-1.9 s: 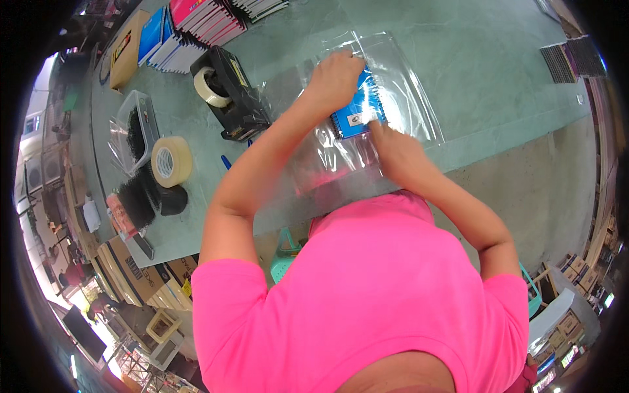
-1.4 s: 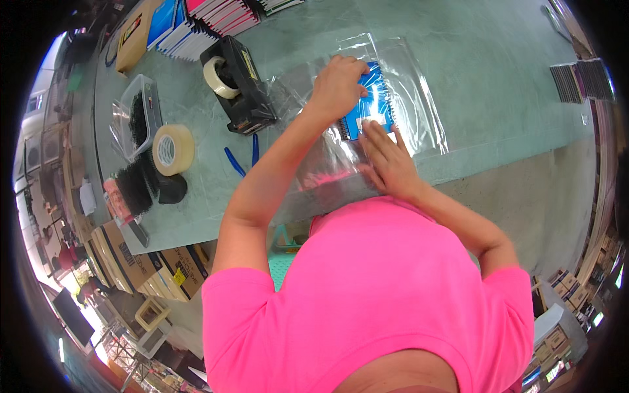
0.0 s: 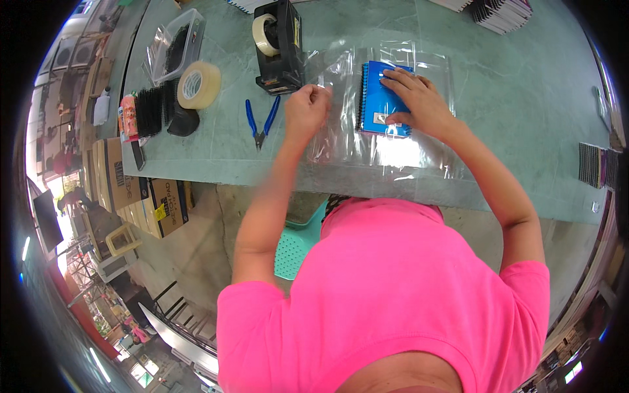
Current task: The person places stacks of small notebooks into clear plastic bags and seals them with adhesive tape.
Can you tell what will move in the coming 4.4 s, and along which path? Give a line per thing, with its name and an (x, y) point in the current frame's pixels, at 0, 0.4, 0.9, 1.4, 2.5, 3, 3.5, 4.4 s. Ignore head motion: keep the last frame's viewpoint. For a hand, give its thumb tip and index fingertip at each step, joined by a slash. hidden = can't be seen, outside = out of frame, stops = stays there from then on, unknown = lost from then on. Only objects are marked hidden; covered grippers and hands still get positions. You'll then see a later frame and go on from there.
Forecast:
stack of small spiral notebooks: (386, 98) (383, 98) (395, 113) (389, 95) (393, 100) (397, 102) (401, 86) (399, 94)
clear plastic wrapper: (371, 104) (390, 105) (395, 113) (390, 101) (393, 102) (397, 102) (401, 88) (404, 91)
left hand: (327, 97)/(324, 102) (388, 107)/(375, 107) (394, 115)/(383, 103) (394, 113)/(385, 109) (395, 88)/(383, 84) (389, 94)/(364, 70) (402, 123)/(394, 59) (385, 78)/(406, 71)
right hand: (388, 121)/(381, 80) (385, 119)/(378, 69) (354, 81)/(347, 37) (406, 111)/(392, 92) (394, 111)/(405, 61) (402, 95)/(424, 68) (393, 98)/(409, 67) (408, 111)/(401, 94)

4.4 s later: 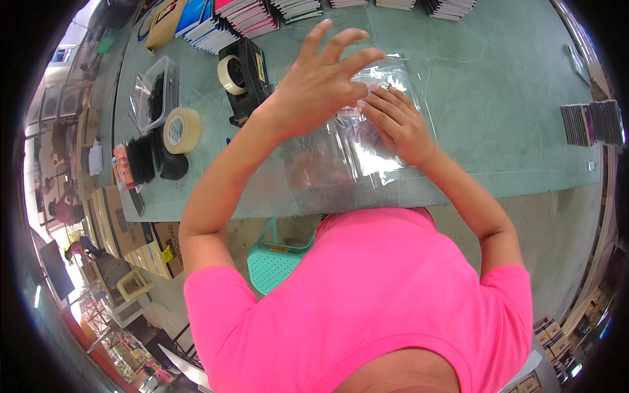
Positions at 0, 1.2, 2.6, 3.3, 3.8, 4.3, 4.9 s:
left hand: (342, 95)/(359, 84) (345, 81)/(355, 62) (349, 96)/(349, 82) (352, 126)/(355, 116) (237, 93)/(240, 105) (260, 113)/(268, 121) (361, 121)/(351, 135)
right hand: (374, 120)/(363, 105) (375, 121)/(363, 111) (369, 93)/(366, 78) (366, 113)/(347, 94) (374, 108)/(353, 93) (371, 108)/(354, 81) (358, 98)/(340, 65)

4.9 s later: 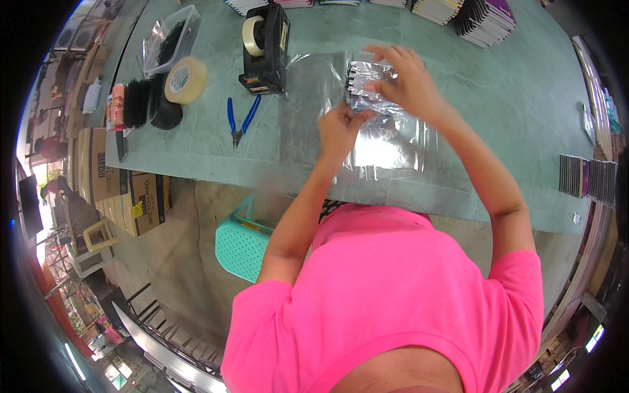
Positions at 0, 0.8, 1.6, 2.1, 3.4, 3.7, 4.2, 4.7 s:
left hand: (369, 113)/(355, 125) (381, 72)/(355, 54) (348, 45)/(366, 57) (362, 112)/(377, 80) (372, 53)/(384, 29) (351, 71)/(364, 48) (374, 97)/(366, 49) (368, 81)/(374, 67)
right hand: (374, 89)/(365, 53) (387, 104)/(398, 64) (423, 62)/(392, 58) (384, 119)/(399, 93) (389, 115)/(382, 100) (391, 120)/(384, 101) (381, 107)/(383, 91) (388, 87)/(384, 70)

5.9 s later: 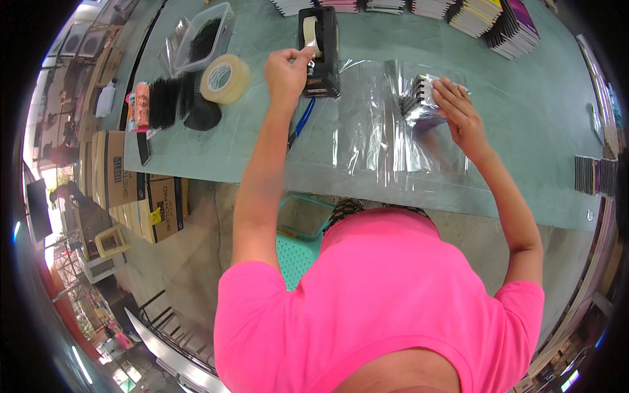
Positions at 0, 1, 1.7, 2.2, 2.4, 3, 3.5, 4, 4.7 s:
stack of small spiral notebooks: (427, 101) (469, 114) (440, 99) (452, 102) (472, 106) (554, 161) (601, 183) (594, 185) (600, 171)
clear plastic wrapper: (427, 101) (432, 105) (433, 97) (433, 103) (435, 105) (526, 153) (597, 182) (592, 186) hidden
left hand: (310, 57)/(306, 66) (398, 108)/(385, 116) (307, 91)/(295, 93) (422, 100)/(410, 74) (416, 121)/(428, 82) (490, 228)/(503, 221) (492, 223)/(501, 222) (498, 219)/(508, 211) outside
right hand: (444, 110)/(432, 90) (431, 117)/(431, 81) (444, 76)/(435, 78) (440, 83)/(431, 81) (443, 97)/(441, 87) (518, 175)/(539, 149) (588, 191)/(596, 190) (580, 181)/(592, 179) (425, 103)/(436, 83)

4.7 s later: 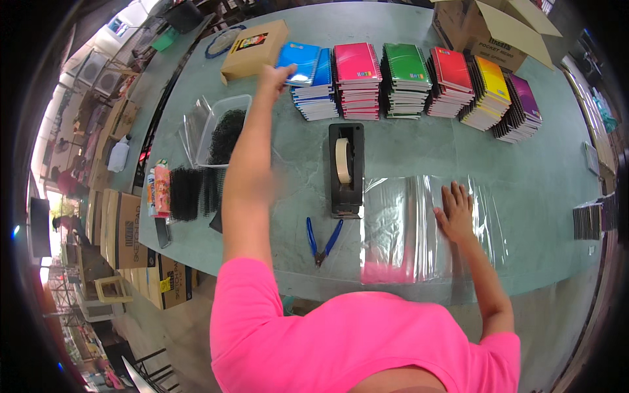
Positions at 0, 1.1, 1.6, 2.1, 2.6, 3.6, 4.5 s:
stack of small spiral notebooks: (299, 64) (446, 173) (437, 173) (452, 190) (476, 172) (476, 139) (496, 162)
left hand: (296, 64)/(289, 73) (336, 72)/(347, 63) (429, 103)/(422, 82) (434, 107)/(440, 99) (457, 111)/(472, 110) (474, 155)/(464, 120) (500, 118)/(497, 109)
right hand: (438, 208)/(448, 186) (455, 167)/(443, 159) (446, 167)/(439, 161) (462, 175)/(446, 168) (490, 169)/(477, 164) (478, 155)/(484, 131) (507, 158)/(490, 153)

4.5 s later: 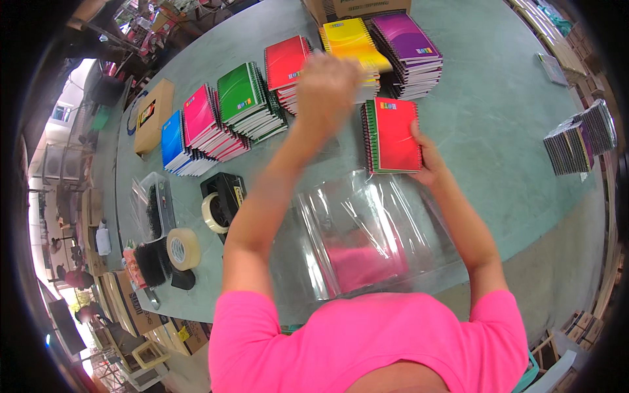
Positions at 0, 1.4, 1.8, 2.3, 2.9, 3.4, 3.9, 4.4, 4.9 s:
stack of small spiral notebooks: (393, 136) (438, 149) (435, 182) (331, 240) (351, 237) (355, 232) (392, 232) (342, 238) (309, 248)
clear plastic wrapper: hidden hidden hidden (379, 238) (379, 238) (379, 238) (411, 227) (441, 222) (436, 220)
left hand: (363, 87)/(355, 76) (416, 60)/(404, 43) (412, 230)/(439, 204) (344, 266)/(310, 226) (354, 259)/(325, 225) (362, 264)/(340, 224) (395, 242)/(389, 226) (348, 248)/(341, 235) (298, 260)/(302, 235)
right hand: (406, 125)/(384, 127) (454, 139)/(432, 138) (450, 167)/(425, 165) (338, 277)/(346, 206) (342, 271)/(360, 220) (361, 254)/(378, 211) (412, 223)/(424, 195) (422, 220)/(438, 195) (433, 212)/(429, 197)

